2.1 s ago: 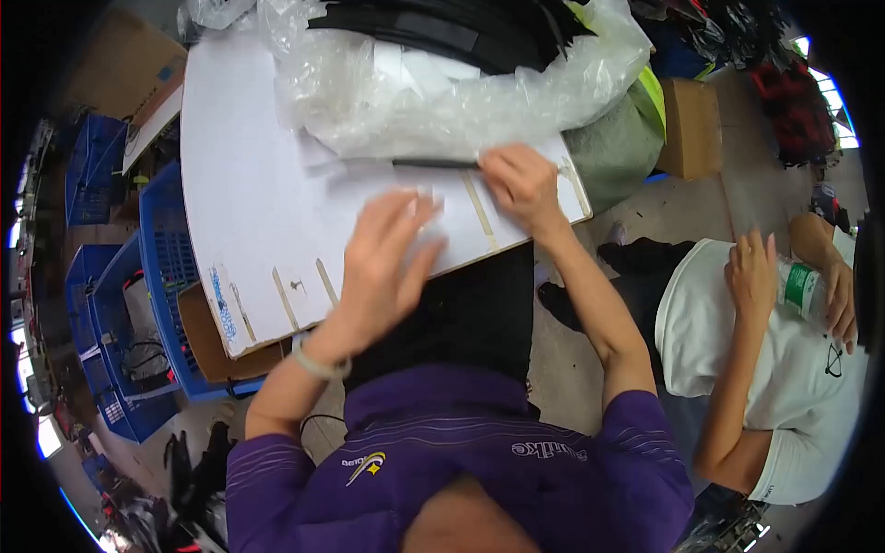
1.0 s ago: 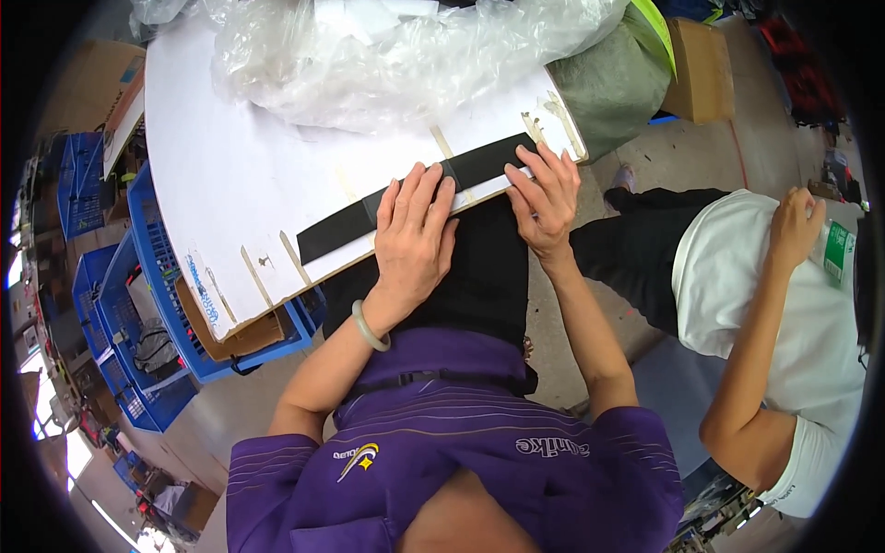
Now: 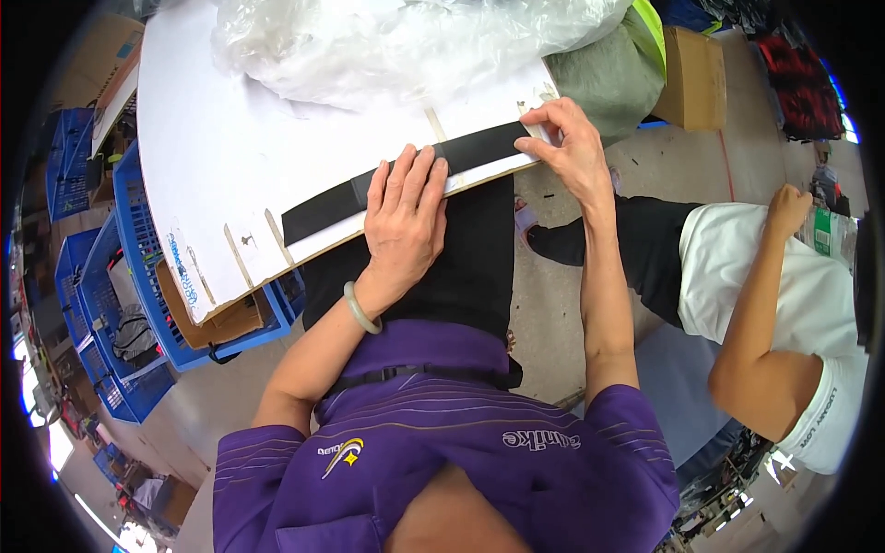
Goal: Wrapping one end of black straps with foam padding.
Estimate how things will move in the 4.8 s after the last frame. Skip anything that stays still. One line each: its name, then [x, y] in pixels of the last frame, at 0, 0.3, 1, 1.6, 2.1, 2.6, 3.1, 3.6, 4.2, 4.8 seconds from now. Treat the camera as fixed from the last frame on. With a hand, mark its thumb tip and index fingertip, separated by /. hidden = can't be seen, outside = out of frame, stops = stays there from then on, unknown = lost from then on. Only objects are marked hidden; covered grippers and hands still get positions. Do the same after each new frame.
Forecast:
black strap with sleeve: [401, 174] [395, 177] [403, 175] [401, 175] [401, 175] [404, 174] [402, 178] [412, 174] [220, 193] [214, 169]
left hand: [436, 201]/[444, 164] [432, 202]/[440, 162] [444, 205]/[445, 161] [439, 208]/[442, 162] [439, 209]/[444, 162] [444, 205]/[445, 161] [449, 210]/[445, 167] [471, 205]/[466, 156] [234, 208]/[233, 183] [206, 163]/[217, 160]
right hand: [524, 145]/[530, 126] [518, 144]/[525, 125] [526, 143]/[532, 122] [534, 140]/[532, 125] [532, 140]/[532, 125] [536, 141]/[537, 123] [425, 151]/[421, 131] [338, 210]/[336, 190] [425, 15]/[430, 1] [314, 34]/[319, 4]

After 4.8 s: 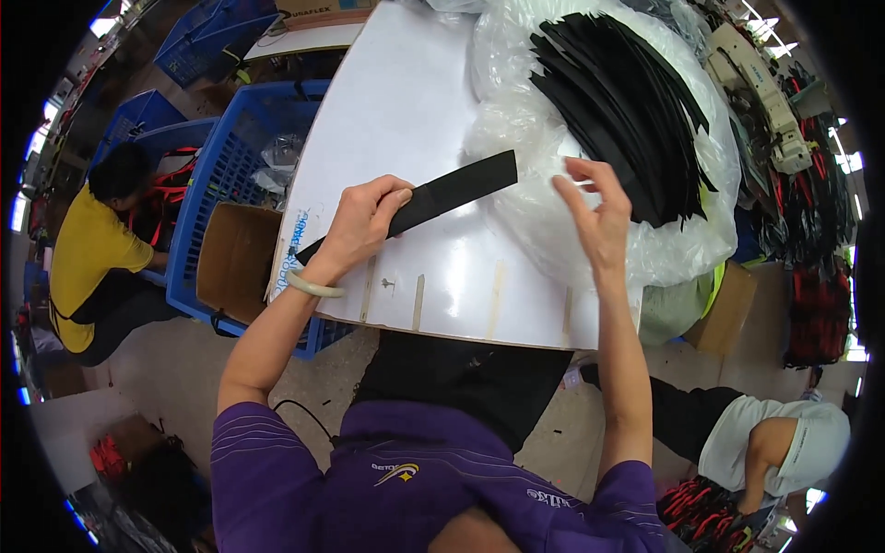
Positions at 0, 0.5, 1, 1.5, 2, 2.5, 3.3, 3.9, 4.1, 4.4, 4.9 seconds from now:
black strap with sleeve: [412, 207] [474, 243] [404, 218] [380, 227] stops
black strap with sleeve: hidden hidden hidden [612, 165] [548, 213] [531, 245] [451, 249] [514, 248] [532, 238] [532, 244] [487, 238]
left hand: [406, 195]/[410, 199] [433, 251]/[447, 228] [368, 218]/[391, 201] [372, 246]/[383, 219] [538, 203]/[554, 200] [557, 237]/[568, 217] [449, 215]/[474, 238] [514, 203]/[533, 224] [513, 183]/[540, 203] [540, 202]/[543, 219] [480, 184]/[491, 214]
right hand: [556, 184]/[570, 162] [506, 253]/[574, 181] [529, 266]/[551, 233] [615, 167]/[620, 159] [562, 242]/[562, 235] [556, 290]/[569, 284] [484, 290]/[486, 292] [532, 281]/[539, 276] [527, 287]/[562, 261] [531, 286]/[552, 271] [599, 188]/[612, 191]

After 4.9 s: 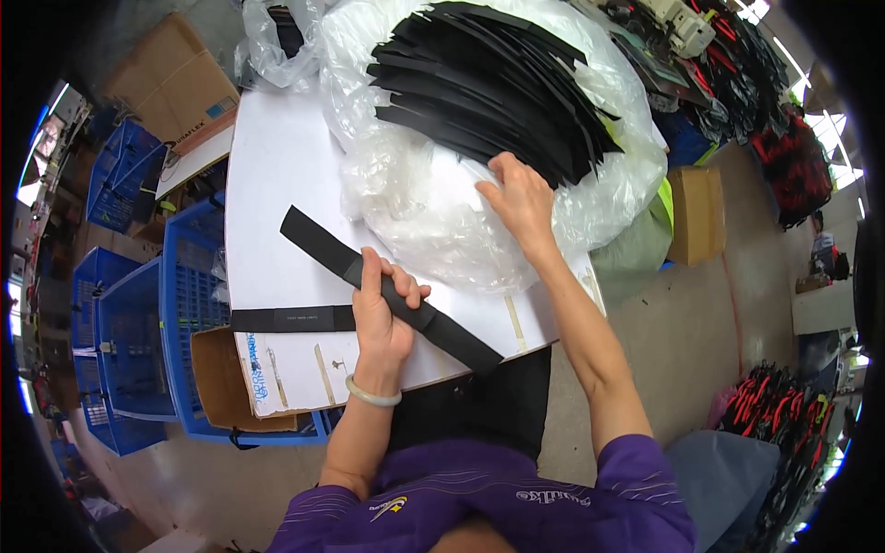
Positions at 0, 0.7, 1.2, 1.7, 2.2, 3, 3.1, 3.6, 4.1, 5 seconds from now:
black strap with sleeve: [390, 292] [418, 306] [402, 321] [377, 307] [385, 315] [383, 307] [382, 307] [369, 302] [417, 328] [474, 335]
white foam piece: [473, 177] [440, 283] [442, 311] [453, 358] [455, 357] [436, 335] hidden hidden hidden hidden
left hand: [360, 247]/[384, 267] [449, 281]/[450, 266] [439, 297]/[431, 297] [333, 258]/[370, 284] [342, 280]/[386, 296] [328, 266]/[378, 286] [329, 266]/[378, 286] [312, 269]/[363, 280] [385, 328]/[433, 327] [476, 372]/[490, 336]
right hand: [487, 180]/[501, 176] [465, 314]/[481, 304] [439, 323]/[452, 309] [473, 365]/[477, 360] [443, 353]/[460, 351] [432, 345]/[438, 339] [434, 351]/[438, 339] [427, 367]/[420, 341] [462, 380]/[462, 355] [536, 351]/[537, 330]

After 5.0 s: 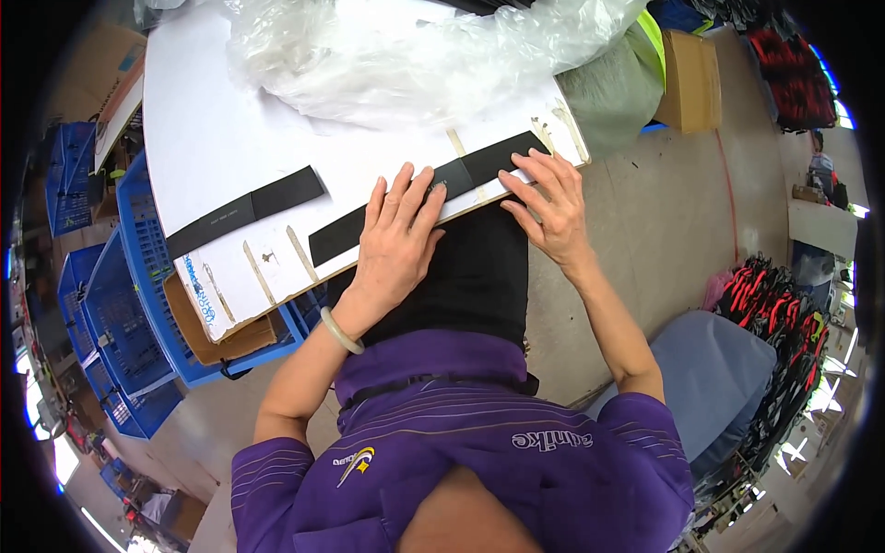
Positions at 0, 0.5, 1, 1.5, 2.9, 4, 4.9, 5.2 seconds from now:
left hand: [435, 236]/[443, 189] [438, 221]/[459, 181] [438, 217]/[456, 180] [449, 218]/[469, 182] [462, 217]/[472, 181] [453, 223]/[467, 181] [457, 219]/[465, 178] [449, 228]/[459, 183]
right hand: [507, 205]/[504, 178] [509, 201]/[500, 181] [514, 198]/[502, 182] [514, 196]/[503, 181] [515, 180]/[515, 167] [507, 170]/[506, 139] [511, 166]/[515, 141] [537, 124]/[538, 114]

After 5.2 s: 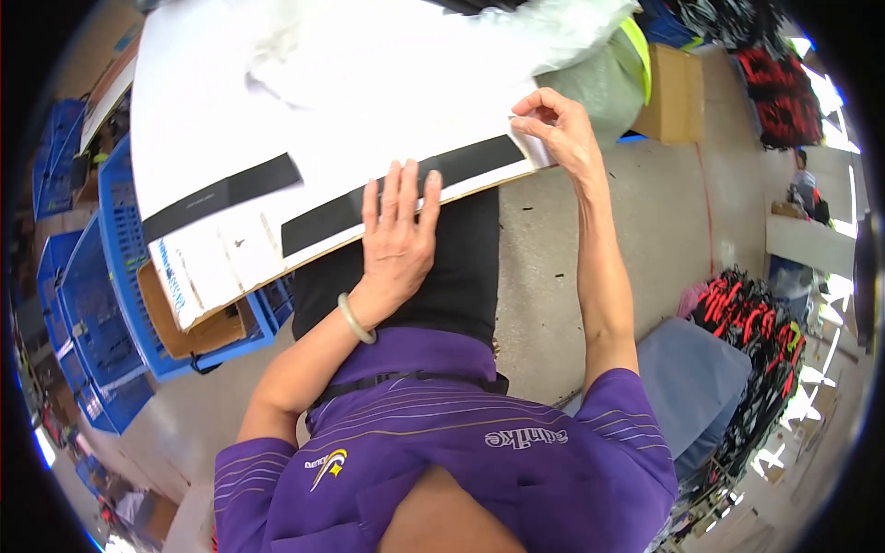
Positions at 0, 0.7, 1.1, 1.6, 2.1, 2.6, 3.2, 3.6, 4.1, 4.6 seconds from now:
black strap with sleeve: [397, 191] [386, 211] [200, 198] [214, 206] [194, 217] stops
black strap with sleeve: hidden hidden hidden outside [316, 19] [348, 118] [327, 126] [331, 130] [241, 160] [257, 141]
white foam piece: hidden hidden hidden hidden hidden hidden hidden hidden [400, 16] outside
left hand: [423, 224]/[435, 177] [433, 212]/[450, 179] [210, 209]/[212, 163] [258, 212]/[241, 174] [284, 116]/[285, 79] [345, 104]/[354, 95] [284, 83]/[325, 85] [318, 85]/[335, 82] [206, 108]/[238, 134] [265, 91]/[275, 91]
right hand: [516, 124]/[519, 115] [527, 132]/[529, 123] [528, 113]/[526, 111] outside [335, 15]/[353, 42] [368, 137]/[393, 145] [376, 165]/[390, 143] [370, 177]/[391, 133] [375, 13]/[391, 13] outside

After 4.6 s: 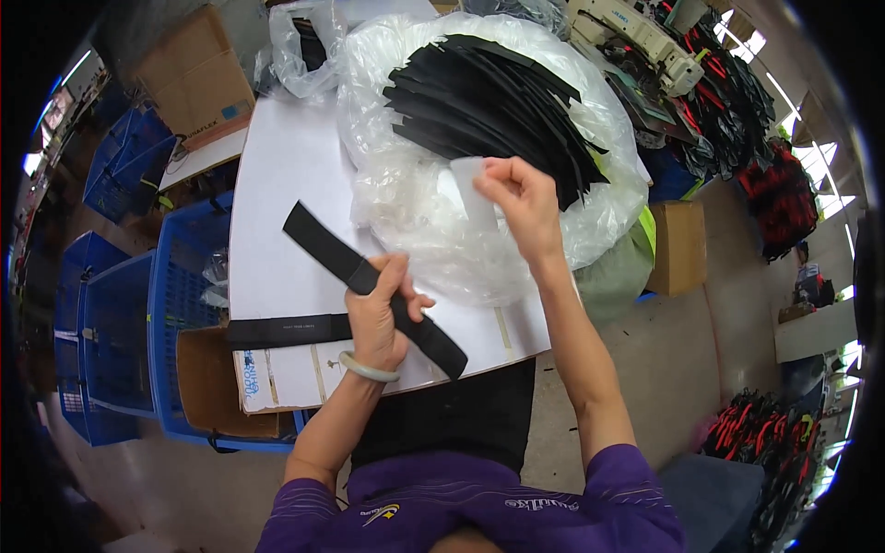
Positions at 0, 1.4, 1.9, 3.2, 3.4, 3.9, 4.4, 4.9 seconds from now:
black strap with sleeve: [384, 294] [395, 308] [406, 306] [377, 294] [375, 297] [374, 288] [386, 291] [384, 289]
white foam piece: [473, 191] [454, 303] [464, 309] [450, 342] [444, 341] [428, 333] [427, 330] hidden
left hand: [401, 259]/[403, 259] [442, 289]/[441, 280] [428, 264]/[436, 275] [322, 237]/[367, 263] [314, 243]/[367, 264] [326, 240]/[371, 264] [349, 237]/[388, 265] [345, 235]/[384, 263]
right hand: [481, 182]/[485, 180] [436, 310]/[459, 294] [479, 316]/[490, 315] [472, 371]/[482, 351] [470, 371]/[479, 361] [447, 352]/[452, 341] [437, 338]/[444, 331] [414, 382]/[420, 325]

